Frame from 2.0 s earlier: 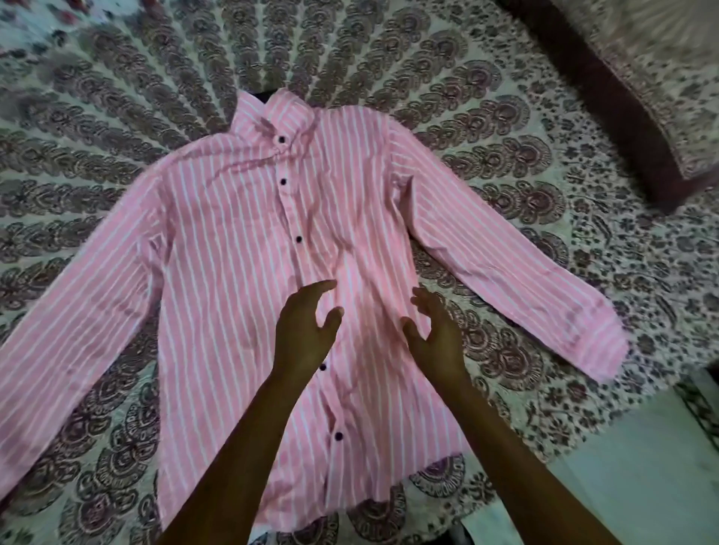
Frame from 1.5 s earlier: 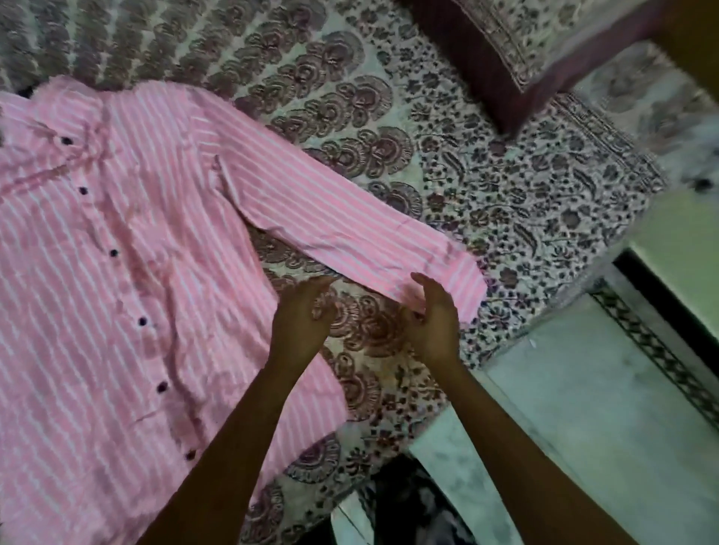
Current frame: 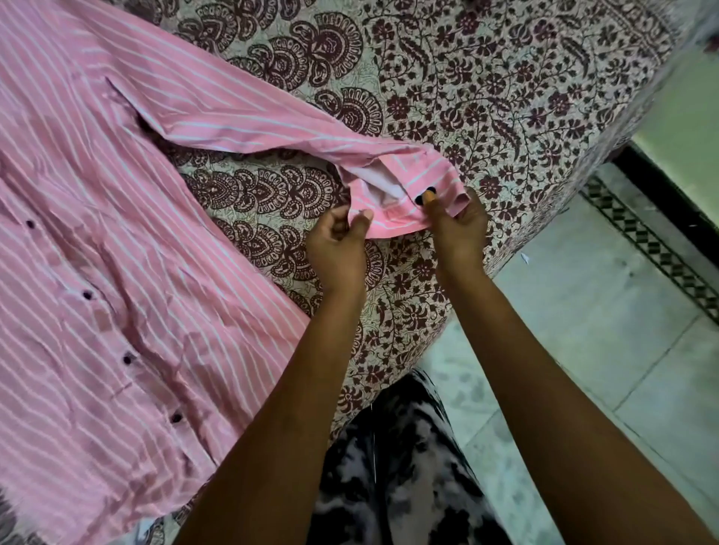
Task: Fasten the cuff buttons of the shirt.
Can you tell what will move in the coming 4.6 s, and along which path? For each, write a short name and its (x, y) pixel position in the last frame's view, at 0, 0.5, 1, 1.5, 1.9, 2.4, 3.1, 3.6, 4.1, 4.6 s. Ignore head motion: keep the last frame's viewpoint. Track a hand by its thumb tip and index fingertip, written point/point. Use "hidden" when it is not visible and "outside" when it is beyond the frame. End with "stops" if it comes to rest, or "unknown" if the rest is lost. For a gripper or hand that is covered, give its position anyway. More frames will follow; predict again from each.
pink striped shirt: (88, 281) (85, 281) (87, 281) (87, 280) (86, 280) (83, 281) (84, 282) (82, 282) (70, 285) (74, 305)
left hand: (366, 216)/(361, 212) (375, 223)/(377, 216) (373, 230)/(381, 220) (375, 226)/(393, 220) (392, 225)/(391, 219) (371, 227)/(375, 224) (380, 225)/(387, 224) (374, 248)/(359, 234) (352, 291)/(335, 263) (133, 494)/(90, 402)
right hand: (427, 200)/(445, 192) (388, 233)/(396, 218) (389, 235)/(395, 219) (396, 224)/(398, 211) (404, 226)/(397, 221) (382, 226)/(387, 225) (400, 229)/(390, 207) (422, 265)/(406, 239) (421, 289)/(406, 243) (282, 416)/(251, 346)

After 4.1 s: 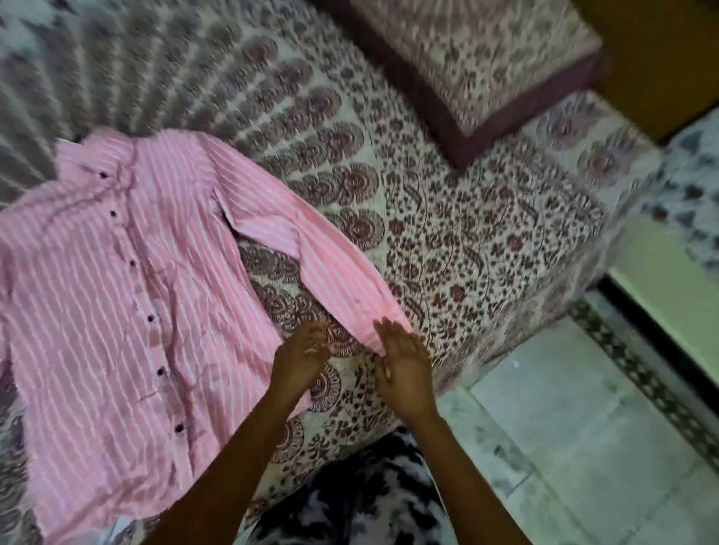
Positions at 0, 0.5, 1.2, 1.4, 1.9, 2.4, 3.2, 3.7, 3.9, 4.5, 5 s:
pink striped shirt: (140, 309) (141, 324) (141, 324) (141, 324) (169, 310) (139, 321) (171, 318) (172, 317) (171, 311) (180, 300) (186, 299)
left hand: (333, 348)/(326, 326) (170, 427)/(159, 373) outside outside outside outside outside outside outside outside outside
right hand: (381, 355)/(378, 321) (262, 404)/(256, 359) outside outside outside outside outside outside outside outside outside

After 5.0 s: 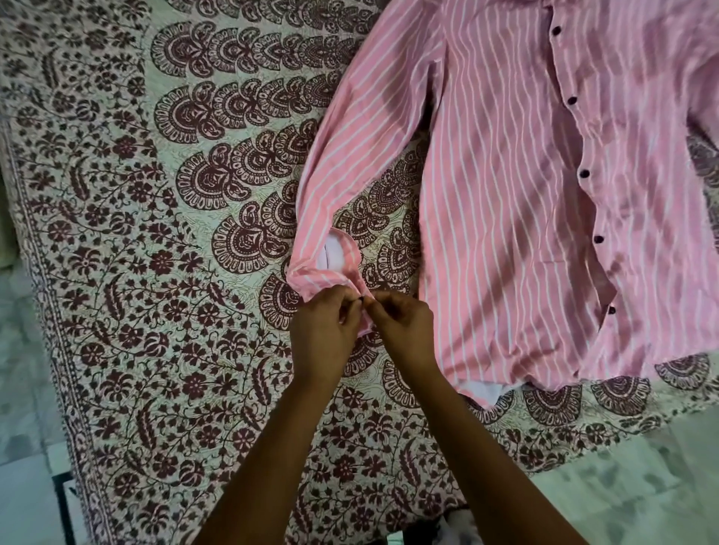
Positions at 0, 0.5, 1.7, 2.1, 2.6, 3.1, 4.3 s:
pink striped shirt: (573, 171) (573, 171) (569, 174) (568, 178) (562, 179) (558, 177) (539, 181)
left hand: (358, 298)/(355, 299) (358, 296)/(363, 288) (359, 290)/(367, 280) (370, 297)/(369, 293) (354, 299)/(354, 290) (337, 307)/(322, 292) (269, 355)/(268, 335)
right hand: (366, 300)/(359, 300) (372, 303)/(365, 293) (369, 298)/(368, 288) (376, 307)/(371, 305) (364, 308)/(359, 304) (377, 298)/(360, 303) (329, 338)/(337, 326)

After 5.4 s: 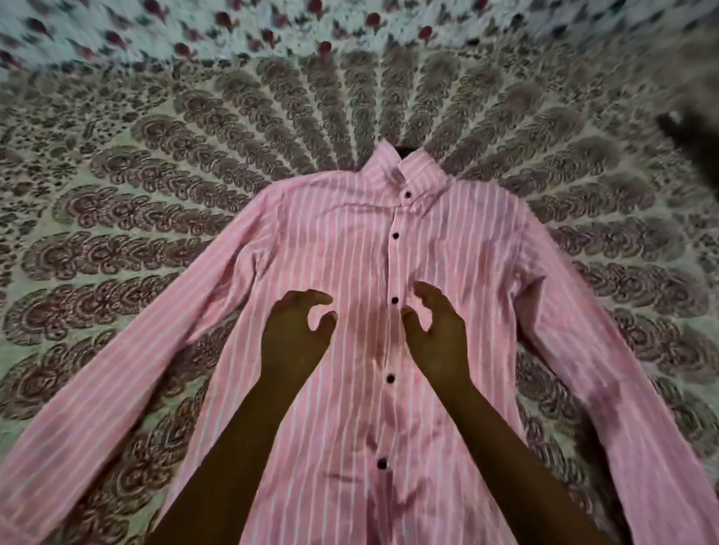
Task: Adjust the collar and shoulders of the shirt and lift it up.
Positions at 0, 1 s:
pink striped shirt: (388, 388) (393, 324)
left hand: (334, 312)/(332, 303) (401, 143)/(378, 150)
right hand: (406, 307)/(412, 283) (401, 148)/(419, 156)

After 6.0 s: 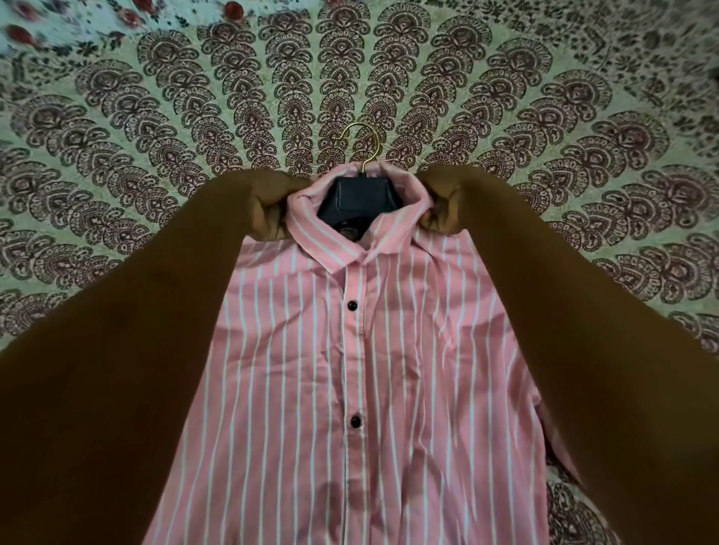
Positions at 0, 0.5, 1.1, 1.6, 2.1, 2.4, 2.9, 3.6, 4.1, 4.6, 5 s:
pink striped shirt: hidden hidden (357, 458) (356, 463) (353, 513) (353, 522) (354, 532) outside hidden hidden hidden
black hanger with metal hook: hidden hidden (360, 208) (352, 208) (362, 219) (362, 219) (355, 223) (359, 232) hidden hidden hidden

